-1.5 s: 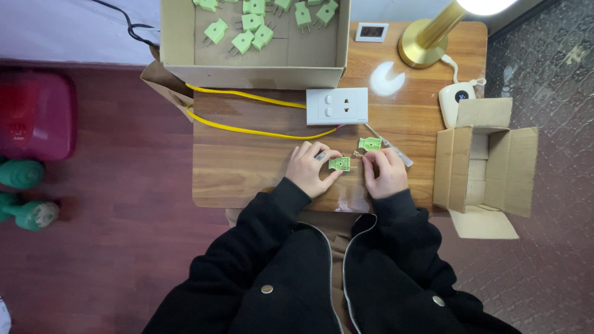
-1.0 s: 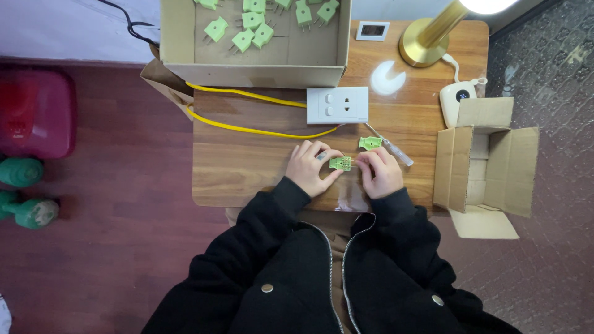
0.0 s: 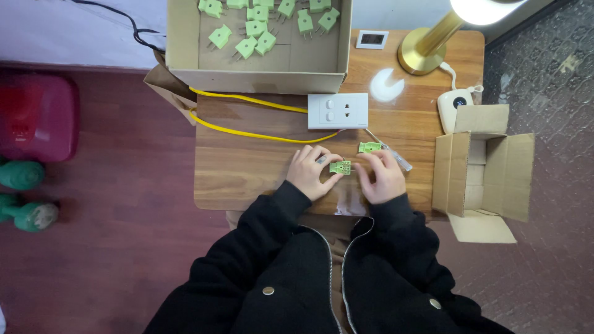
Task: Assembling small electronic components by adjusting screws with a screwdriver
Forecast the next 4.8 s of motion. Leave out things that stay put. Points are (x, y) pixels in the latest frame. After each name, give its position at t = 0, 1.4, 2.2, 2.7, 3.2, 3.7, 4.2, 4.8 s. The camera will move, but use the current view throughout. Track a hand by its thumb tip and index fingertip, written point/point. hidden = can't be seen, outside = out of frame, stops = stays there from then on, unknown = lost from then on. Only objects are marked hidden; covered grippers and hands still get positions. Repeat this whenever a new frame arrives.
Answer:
green plug cover half: (370, 148) (364, 153) (343, 166) hidden hidden hidden hidden hidden
left hand: (341, 177)/(340, 161) (341, 175)/(340, 160) (336, 179)/(341, 153) (338, 177)/(340, 155) (339, 172)/(340, 162) (336, 177)/(338, 171) (332, 159)/(332, 165) (328, 160)/(325, 161)
right hand: (355, 165)/(357, 157) (364, 160)/(371, 145) (344, 174)/(346, 158) (344, 173)/(345, 158) (347, 174)/(347, 163) (347, 178)/(350, 172) (347, 177)/(348, 163) (347, 177)/(348, 163)

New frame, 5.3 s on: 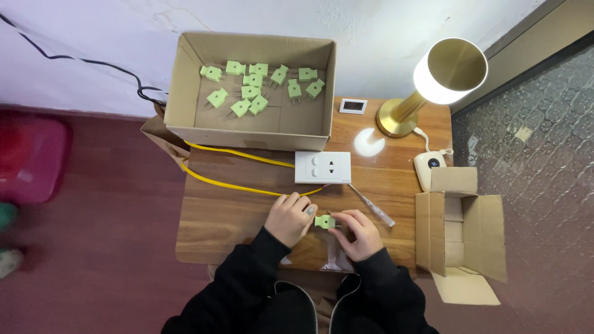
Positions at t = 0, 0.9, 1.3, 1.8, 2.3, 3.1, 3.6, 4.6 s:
left hand: (313, 212)/(309, 212) (312, 212)/(310, 213) (312, 213)/(311, 215) (312, 210)/(308, 210) (310, 209)/(309, 210) (312, 210)/(308, 210) (326, 227)/(323, 216) (317, 226)/(320, 221)

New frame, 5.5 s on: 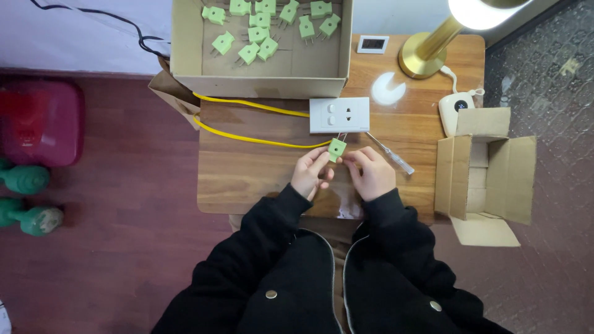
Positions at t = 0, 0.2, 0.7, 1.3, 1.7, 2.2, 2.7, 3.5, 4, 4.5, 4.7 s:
clear-handled screwdriver: (393, 154) (393, 154) (393, 154) (393, 154) (393, 154) (393, 154) (391, 155) (376, 178) (368, 175) stops
right hand: (344, 160)/(347, 159) (344, 158)/(346, 159) (346, 156)/(347, 159) (346, 152)/(347, 155) (344, 153)/(344, 156) (344, 154)/(344, 154) (395, 163)/(405, 156) (384, 185)/(385, 181) (381, 189)/(377, 183) (379, 189)/(375, 181) (374, 183)/(370, 172)

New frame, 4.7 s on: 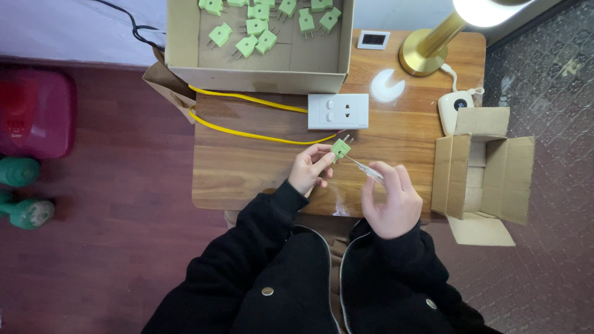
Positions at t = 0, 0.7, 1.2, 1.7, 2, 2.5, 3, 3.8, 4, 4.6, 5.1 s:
right hand: (372, 179)/(369, 168) (371, 175)/(366, 169) (374, 177)/(374, 168) (372, 174)/(368, 159) (375, 180)/(376, 170) (377, 173)/(372, 161) (364, 170)/(373, 178) (374, 175)/(379, 172) (373, 174)/(378, 171) (371, 169)/(379, 176) (373, 165)/(380, 171)

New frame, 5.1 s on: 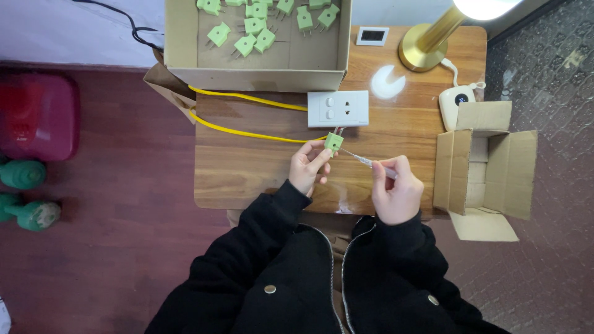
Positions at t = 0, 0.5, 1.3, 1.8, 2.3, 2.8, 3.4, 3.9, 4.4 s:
green two-pin plug body: (333, 142) (333, 140) (329, 138) (354, 151) hidden hidden (580, 169) stops
clear-handled screwdriver: (365, 161) (406, 148) (359, 93) stops
green two-pin plug: (319, 2) (319, 2) (319, 2) (319, 2) (319, 2) (319, 2) (319, 2) (319, 2) outside
left hand: (330, 149)/(330, 142) (329, 147)/(329, 141) (328, 145)/(328, 138) (350, 151)/(352, 133) (455, 117)/(453, 109) (442, 111)/(436, 118) (412, 138)/(411, 139) (350, 136)/(360, 130) outside
right hand: (374, 163)/(381, 168) (411, 153)/(420, 157) (387, 153)/(394, 155) (385, 127)/(377, 127) (353, 113)/(348, 112) (355, 95)/(349, 92) (377, 104)/(371, 104) (406, 127)/(403, 123) (409, 143)/(406, 139)

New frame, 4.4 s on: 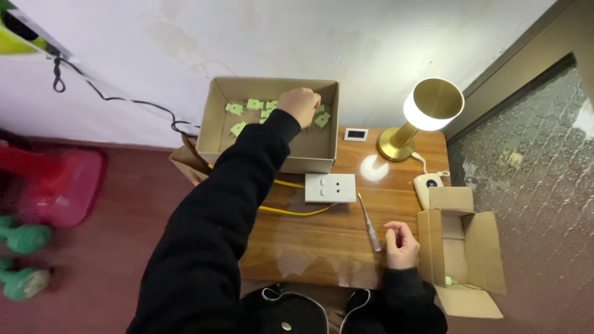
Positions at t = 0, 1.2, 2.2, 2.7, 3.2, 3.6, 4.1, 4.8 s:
clear-handled screwdriver: (369, 225) (369, 225) (347, 229) (349, 224) (310, 226) (297, 221) stops
green two-pin plug: (319, 108) (314, 189) (309, 241) (304, 238) (301, 233) (299, 232) (300, 229) (307, 232)
left hand: (312, 110)/(315, 109) (313, 185)/(308, 171) (328, 250)/(324, 233) (328, 251)/(323, 236) stops
right hand: (389, 230)/(386, 227) (381, 233)/(376, 230) (369, 240)/(373, 241) (368, 236)/(379, 246) (350, 237)/(359, 234) (335, 232)/(343, 230) (334, 231)/(342, 230) (330, 236)/(326, 234)

